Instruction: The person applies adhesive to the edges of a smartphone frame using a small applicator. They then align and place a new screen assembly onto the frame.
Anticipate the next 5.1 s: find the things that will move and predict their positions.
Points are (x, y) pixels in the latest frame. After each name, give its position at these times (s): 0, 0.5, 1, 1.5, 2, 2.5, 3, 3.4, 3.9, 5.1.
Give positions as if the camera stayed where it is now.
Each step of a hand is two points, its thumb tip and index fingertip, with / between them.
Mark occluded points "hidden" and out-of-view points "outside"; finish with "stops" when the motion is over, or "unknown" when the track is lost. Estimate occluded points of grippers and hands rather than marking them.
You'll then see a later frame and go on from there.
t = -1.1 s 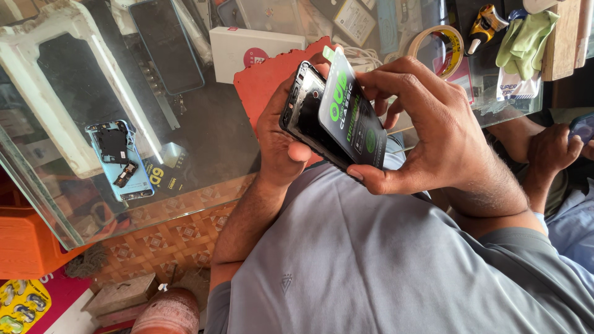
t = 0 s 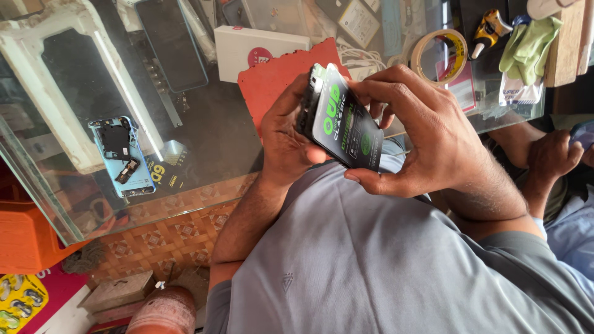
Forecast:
smartphone frame with green-lettered screen assembly: (344, 123) (341, 125) (343, 130) (341, 128) (312, 113) (318, 113) (318, 119) (319, 120) (317, 118) (317, 113)
left hand: (317, 161)/(320, 71) (329, 170)/(325, 79) (337, 184)/(332, 85) (328, 169)/(329, 79) (254, 92)/(310, 71) (260, 94)/(316, 77) (256, 91)/(319, 80) (257, 91)/(318, 83) (258, 99)/(313, 79) (248, 96)/(305, 66)
right hand: (349, 172)/(356, 84) (347, 173)/(353, 86) (347, 178)/(345, 115) (346, 183)/(339, 110) (355, 180)/(365, 141) (358, 141)/(363, 147) (355, 167)/(376, 132) (359, 151)/(378, 141) (368, 139)/(373, 144) (369, 136)/(377, 130)

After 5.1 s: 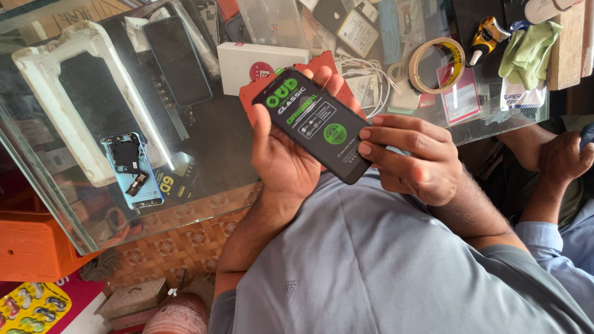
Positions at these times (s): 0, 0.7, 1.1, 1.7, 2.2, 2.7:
smartphone frame with green-lettered screen assembly: (316, 124) (317, 124) (368, 97) (366, 113) (317, 123) (319, 123)
circuit board with black flex cable: hidden hidden (310, 126) (290, 121) (242, 102) (242, 102)
left hand: (248, 110)/(304, 78) (305, 125)/(309, 89) (330, 159)/(302, 79) (286, 144)/(264, 114) (296, 144)/(273, 120) (316, 148)/(303, 130)
right hand: (369, 145)/(374, 142) (344, 142)/(354, 108) (381, 103)/(404, 89) (384, 112)/(388, 114) (337, 136)/(330, 134) (358, 144)/(362, 143)

